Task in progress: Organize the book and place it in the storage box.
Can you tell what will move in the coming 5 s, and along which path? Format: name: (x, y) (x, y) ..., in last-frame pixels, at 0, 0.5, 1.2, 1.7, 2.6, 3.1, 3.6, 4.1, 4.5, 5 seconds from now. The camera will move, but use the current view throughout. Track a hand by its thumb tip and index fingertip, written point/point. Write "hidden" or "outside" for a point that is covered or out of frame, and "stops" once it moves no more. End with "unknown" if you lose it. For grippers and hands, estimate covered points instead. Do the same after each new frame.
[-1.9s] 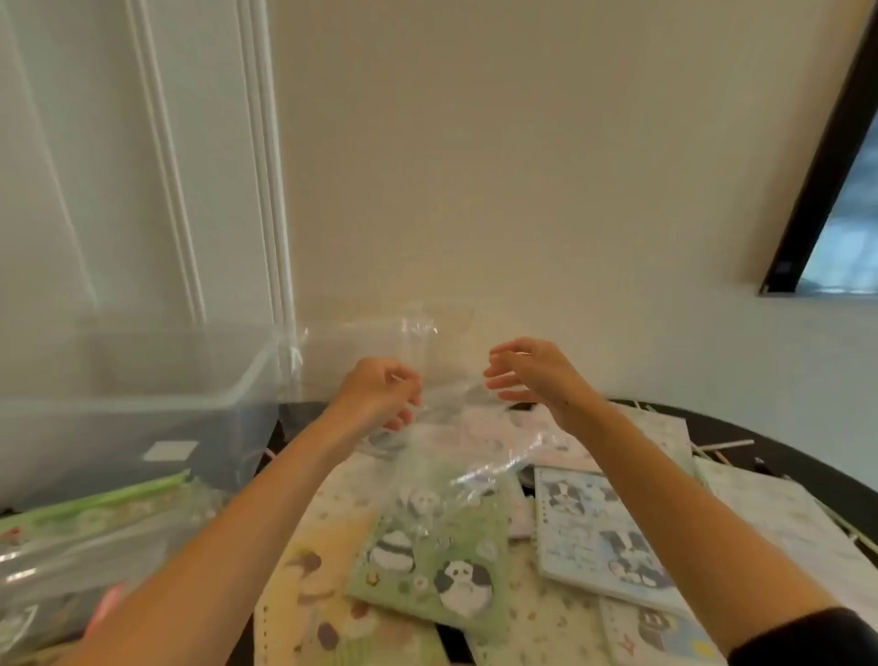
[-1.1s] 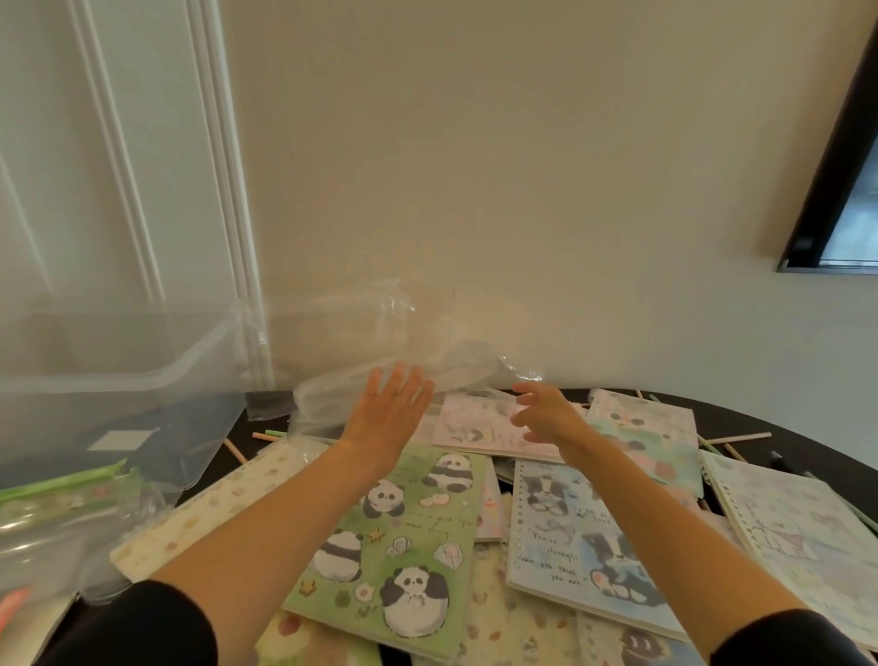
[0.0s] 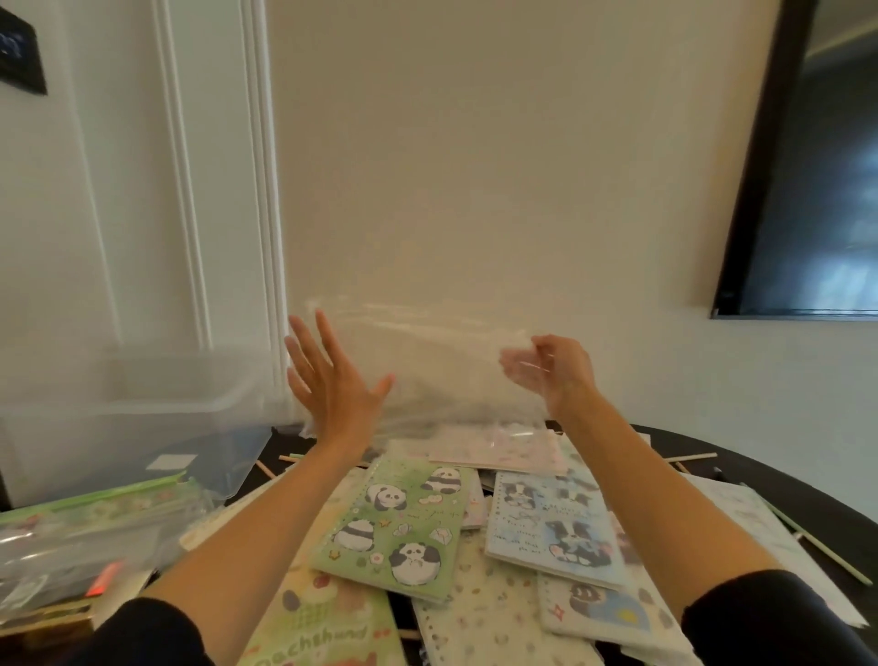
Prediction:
clear plastic bag: (425, 371) (352, 401) (297, 450) (293, 447) (295, 455) (337, 437) (360, 447) (318, 452) (318, 452) (325, 467)
green panda notebook: (398, 522) (398, 522) (387, 518) (362, 500) (343, 505) (512, 446) (554, 438) (505, 443) (478, 447) (523, 493)
left hand: (397, 369)/(315, 310) (348, 446)/(291, 433) (331, 550)/(313, 456) (265, 518)/(296, 458) (234, 535)/(283, 478) (307, 498)/(322, 432) (400, 539)/(398, 480) (414, 429)/(433, 445) (397, 446)/(396, 419) (407, 533)/(391, 501)
right hand: (528, 347)/(523, 345) (464, 448)/(458, 456) (437, 522)/(440, 515) (443, 481)/(428, 503) (412, 499)/(409, 495) (549, 443)/(554, 430) (581, 472)/(569, 484) (547, 466)/(554, 442) (549, 466)/(531, 451) (589, 498)/(580, 466)

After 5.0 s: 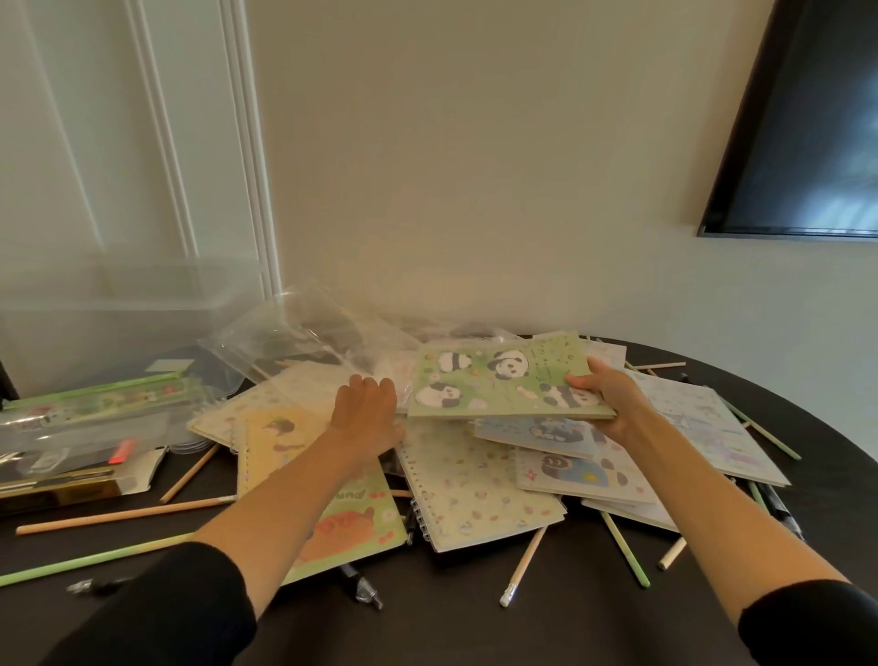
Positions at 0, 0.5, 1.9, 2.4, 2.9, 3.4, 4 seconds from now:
clear plastic bag: (322, 350) (339, 353) (348, 400) (403, 379) (365, 381) (372, 383) (396, 388)
green panda notebook: (505, 380) (494, 377) (380, 404) (425, 386) (379, 384) (368, 386) (389, 397)
blue cartoon notebook: (535, 434) (535, 434) (535, 434) (535, 434) (535, 434) (535, 434) (529, 410)
left hand: (399, 416)/(384, 391) (373, 391)/(396, 375) (449, 387)/(444, 399) (399, 389)/(392, 396) (383, 401)/(379, 408) (411, 372)/(412, 376) (483, 406)/(480, 391)
right hand: (564, 384)/(559, 359) (557, 372)/(548, 349) (442, 429)/(430, 420) (431, 419)/(432, 407) (392, 417)/(384, 415) (510, 375)/(499, 373) (561, 414)/(560, 407)

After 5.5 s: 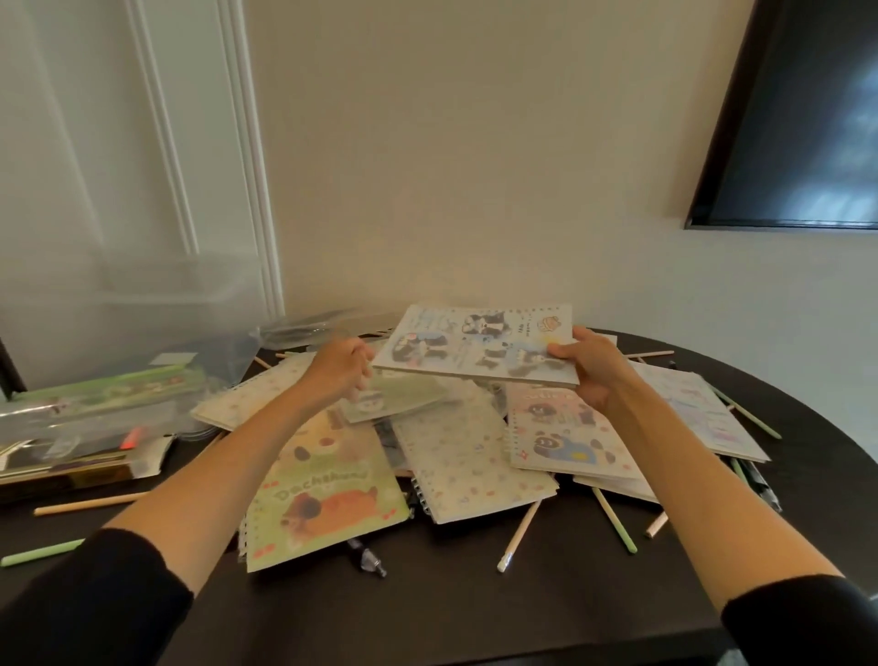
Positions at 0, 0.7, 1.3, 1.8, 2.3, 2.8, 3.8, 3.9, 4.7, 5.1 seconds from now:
clear plastic bag: (377, 384) (370, 364) (368, 367) (373, 361) (372, 369) (368, 370) (368, 370) (368, 370) (376, 367) (370, 363)
blue cartoon notebook: (480, 343) (487, 383) (419, 388) (375, 362) (364, 366) (352, 363) stops
pink cartoon notebook: (477, 343) (477, 343) (477, 343) (477, 343) (477, 343) (493, 339) (537, 311) (554, 312) (528, 370) (488, 400)
left hand: (363, 352)/(377, 362) (372, 373)/(363, 393) (379, 381)/(376, 389) (433, 353)/(432, 358) (423, 378)/(435, 374) (469, 343)/(471, 336) (490, 321)/(517, 302) (503, 316)/(534, 300) (412, 427)/(394, 380) (379, 367)/(377, 371)
right hand: (546, 353)/(535, 334) (560, 384)/(555, 368) (449, 403)/(432, 406) (433, 403)/(430, 385) (411, 400)/(403, 398) (551, 364)/(548, 361) (561, 310)/(557, 310) (579, 312)/(572, 318) (598, 385)/(594, 376) (564, 398)/(558, 377)

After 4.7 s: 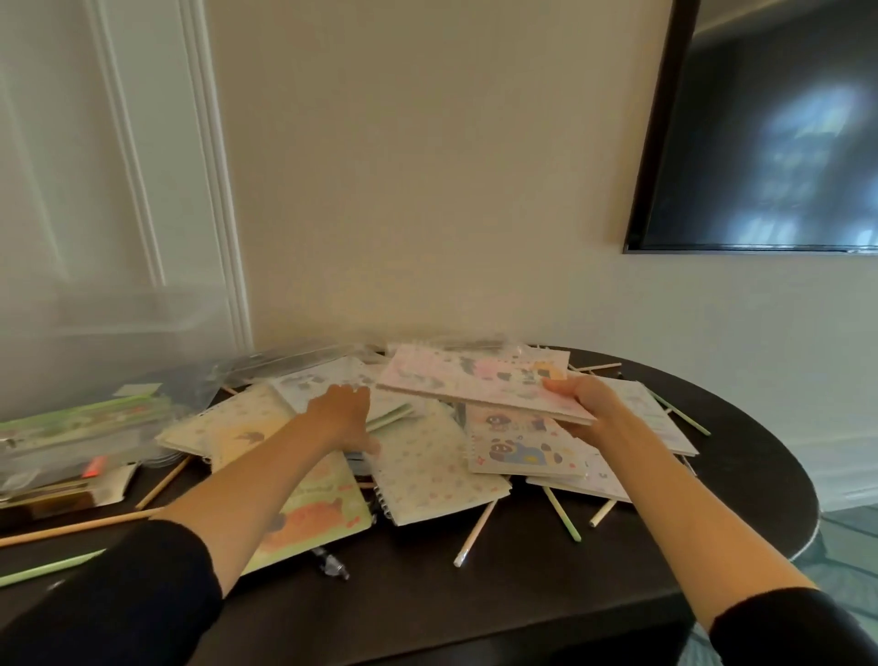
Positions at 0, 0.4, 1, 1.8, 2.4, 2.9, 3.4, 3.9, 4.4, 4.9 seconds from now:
green panda notebook: (388, 417) hidden hidden hidden hidden hidden hidden (359, 427) stops
blue cartoon notebook: (322, 384) (322, 384) (322, 384) (322, 384) hidden hidden hidden (359, 422) (349, 420) (349, 420)
pink cartoon notebook: (480, 380) (446, 410) (374, 403) (377, 409) (370, 408) (352, 384) (323, 380) (321, 381) stops
white cat notebook: (652, 416) (652, 416) (652, 416) (652, 416) (652, 416) (652, 416) (652, 416) (652, 416) (652, 416) (625, 414)
left hand: (376, 439)/(359, 397) (344, 384)/(342, 388) (338, 404)/(330, 411) (373, 367)/(358, 391) (360, 384)/(360, 399) (366, 363)/(366, 370) (374, 362)/(381, 377) (379, 377)/(375, 395) (526, 366)/(529, 382) (589, 404)/(586, 405)
right hand: (541, 390)/(540, 383) (513, 404)/(509, 386) (401, 416)/(398, 400) (399, 415)/(405, 439) (413, 417)/(411, 421) (400, 399)/(395, 385) (374, 393)/(367, 379) (401, 407)/(396, 402) (589, 394)/(577, 395) (665, 426)/(663, 422)

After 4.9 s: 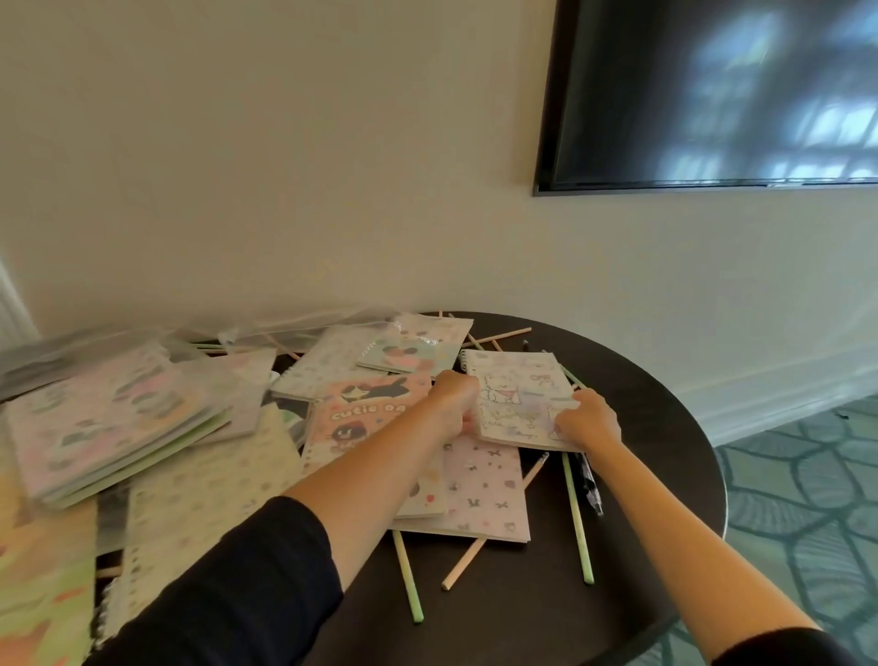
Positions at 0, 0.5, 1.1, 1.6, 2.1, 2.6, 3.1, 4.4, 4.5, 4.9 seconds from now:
clear plastic bag: (123, 419) (123, 419) (123, 419) (123, 419) (108, 398) (87, 401) (101, 405) (120, 402) (120, 408) (133, 411)
green panda notebook: (144, 463) (144, 463) (144, 463) (144, 463) hidden hidden hidden hidden hidden (143, 488)
blue cartoon notebook: (134, 455) (134, 455) (134, 455) (134, 455) hidden hidden hidden hidden hidden (141, 480)
pink cartoon notebook: (110, 416) (110, 416) (110, 416) (110, 416) (110, 416) (110, 416) (110, 416) hidden hidden (153, 470)
white cat notebook: (521, 398) (505, 360) (299, 350) (224, 369) (301, 437) (273, 401) (228, 419) (115, 398) (120, 400) (115, 406)
left hand: (472, 397)/(473, 394) (446, 370)/(450, 354) (211, 387)/(211, 366) (89, 348)/(95, 347) (121, 446)/(111, 411) (50, 423)/(77, 399) (61, 446)/(91, 373) (141, 350)/(182, 340) (140, 352)/(184, 344) (139, 399)/(180, 378)
right hand: (564, 413)/(563, 406) (541, 382)/(567, 371) (293, 386)/(314, 348) (279, 371)/(273, 365) (331, 415)/(321, 392) (329, 397)/(322, 379) (249, 439)/(257, 416) (172, 403)/(139, 382) (169, 402)/(156, 389) (155, 429)/(148, 461)

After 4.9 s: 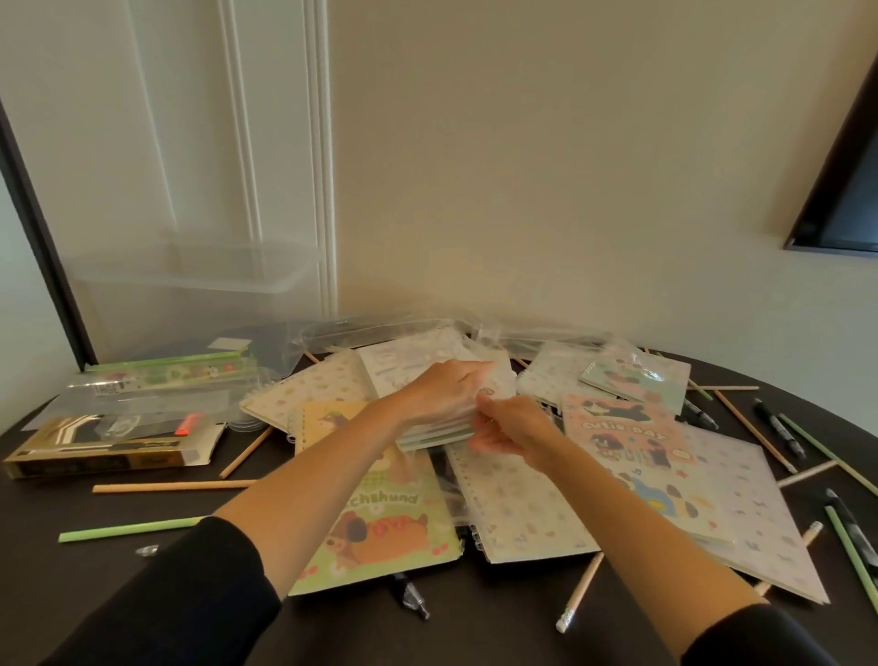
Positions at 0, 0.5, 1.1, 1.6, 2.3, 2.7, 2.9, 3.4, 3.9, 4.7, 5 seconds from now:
clear plastic bag: (432, 378) (437, 380) (450, 383) (439, 385) (444, 380) (444, 381) (442, 384) (444, 382) (457, 372) (514, 357) (478, 294)
green panda notebook: (439, 439) (480, 427) (455, 429) (441, 429) (438, 423) (438, 429) (436, 436) (437, 430) (458, 405) (457, 351) (457, 327)
blue cartoon notebook: (436, 433) (480, 420) (456, 423) (442, 423) (438, 416) (438, 424) (436, 430) (437, 424) (458, 398) (457, 344) (457, 320)
pink cartoon notebook: (434, 427) (490, 419) (471, 430) (449, 434) (437, 420) (437, 416) (436, 423) (440, 415) (463, 392) (457, 331) (454, 303)
white cat notebook: (423, 371) (427, 372) (438, 373) (434, 373) (437, 371) (435, 375) (435, 377) (437, 375) (452, 365) (511, 350) (483, 291)
left hand: (479, 372)/(492, 362) (467, 431)/(466, 370) (396, 421)/(454, 392) (362, 461)/(402, 438) (372, 374)/(380, 400) (370, 375)/(367, 406) (369, 392)/(367, 403) (371, 385)/(363, 396) (400, 367)/(398, 387) (463, 340)/(463, 358) (426, 258)/(419, 271)
right hand: (476, 397)/(473, 420) (554, 420)/(546, 418) (568, 407)/(543, 391) (519, 436)/(492, 413) (531, 369)/(516, 401) (526, 394)/(517, 404) (519, 418)/(516, 419) (521, 414)/(513, 420) (524, 381)/(514, 391) (553, 373)/(564, 367) (536, 314)/(545, 309)

